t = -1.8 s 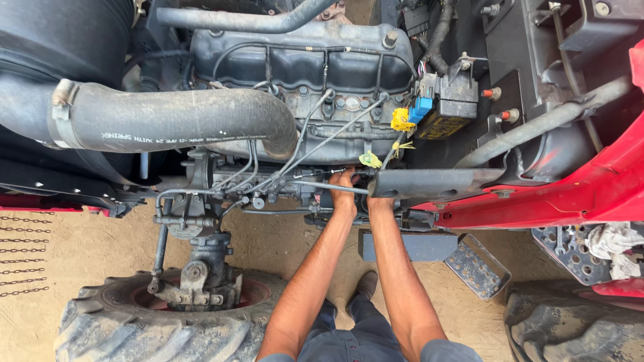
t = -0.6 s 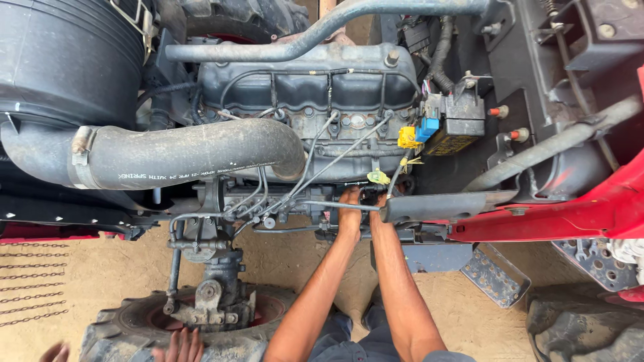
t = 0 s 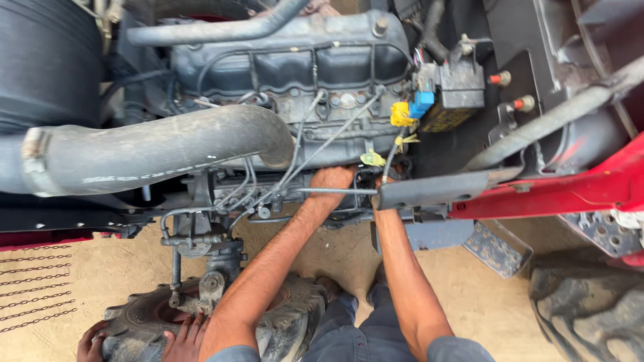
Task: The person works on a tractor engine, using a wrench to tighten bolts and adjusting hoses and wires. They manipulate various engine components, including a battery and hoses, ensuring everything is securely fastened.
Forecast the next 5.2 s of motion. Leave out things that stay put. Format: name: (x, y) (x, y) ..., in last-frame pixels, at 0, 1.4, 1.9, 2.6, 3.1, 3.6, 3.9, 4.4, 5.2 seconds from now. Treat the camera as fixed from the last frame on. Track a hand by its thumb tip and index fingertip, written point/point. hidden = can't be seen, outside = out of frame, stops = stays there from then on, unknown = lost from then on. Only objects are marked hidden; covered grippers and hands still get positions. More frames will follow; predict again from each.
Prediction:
left hand: (347, 176)/(351, 171) (348, 177)/(348, 170) (346, 176)/(346, 174) (347, 180)/(346, 177) (348, 174)/(346, 167) (351, 171)/(349, 159) (352, 169)/(350, 155) (348, 169)/(345, 158) (348, 166)/(345, 151)

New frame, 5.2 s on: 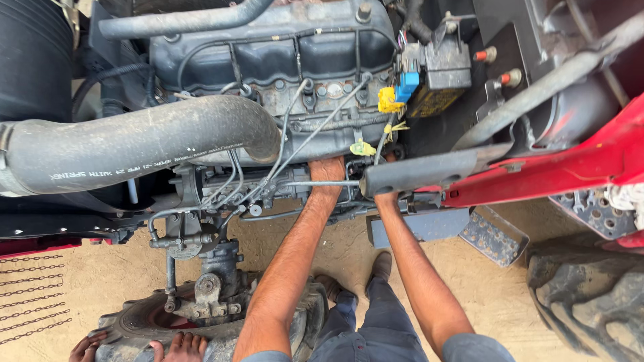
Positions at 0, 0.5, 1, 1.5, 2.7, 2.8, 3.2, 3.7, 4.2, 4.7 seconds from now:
left hand: (340, 157)/(335, 141) (339, 156)/(335, 142) (340, 158)/(335, 146) (340, 175)/(335, 153) (340, 190)/(335, 153) (341, 186)/(336, 152) (337, 171)/(334, 152) (336, 171)/(335, 151) stops
right hand: (382, 162)/(379, 159) (380, 160)/(378, 156) (379, 167)/(380, 163) (347, 175)/(342, 165) (349, 176)/(344, 171) (351, 177)/(349, 170) (352, 178)/(352, 167) (381, 162)/(381, 166) (376, 158)/(379, 161) (378, 143)/(377, 144)

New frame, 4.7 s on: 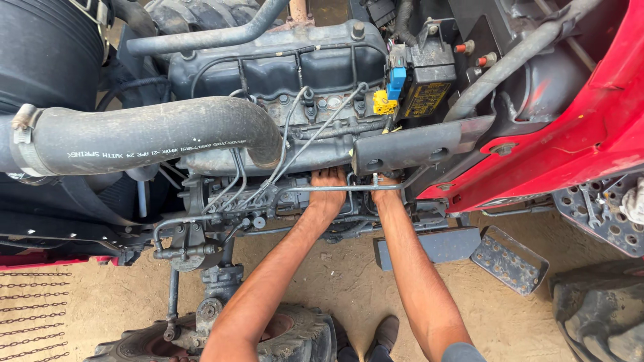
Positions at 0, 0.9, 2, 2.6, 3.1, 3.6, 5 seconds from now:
left hand: (338, 184)/(337, 163) (368, 175)/(367, 173) (368, 180)/(358, 165) (371, 185)/(358, 170) (348, 179)/(334, 166) (354, 178)/(339, 161) (357, 183)/(349, 171)

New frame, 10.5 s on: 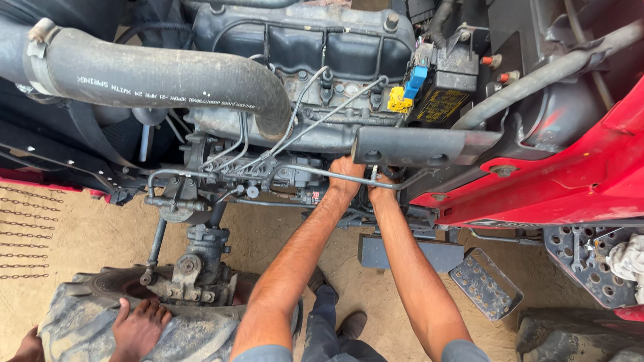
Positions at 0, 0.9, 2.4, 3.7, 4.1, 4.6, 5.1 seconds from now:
left hand: (355, 166)/(356, 167) (355, 172)/(353, 168) (337, 168)/(337, 163) (331, 169)/(333, 165) (332, 167)/(333, 164) (337, 165)/(340, 157) (339, 165)/(343, 155)
right hand: (386, 160)/(381, 157) (382, 158)/(378, 159) (369, 176)/(366, 180) (377, 169)/(377, 166) (385, 157)/(381, 153) stops

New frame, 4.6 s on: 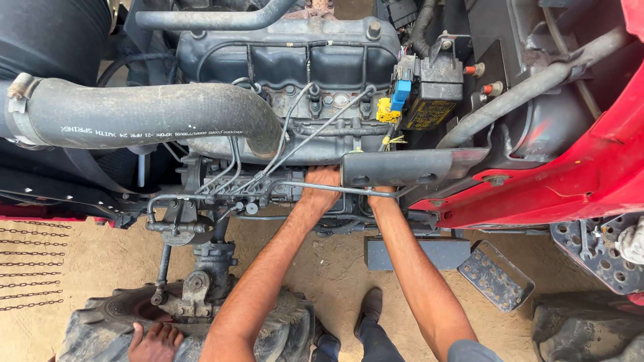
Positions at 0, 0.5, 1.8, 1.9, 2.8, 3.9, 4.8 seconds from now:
right hand: (383, 160)/(379, 156) (382, 161)/(377, 157) (385, 160)/(381, 157) (385, 160)/(381, 157) (388, 163)/(382, 160) (355, 191)/(357, 182) (369, 184)/(364, 181)

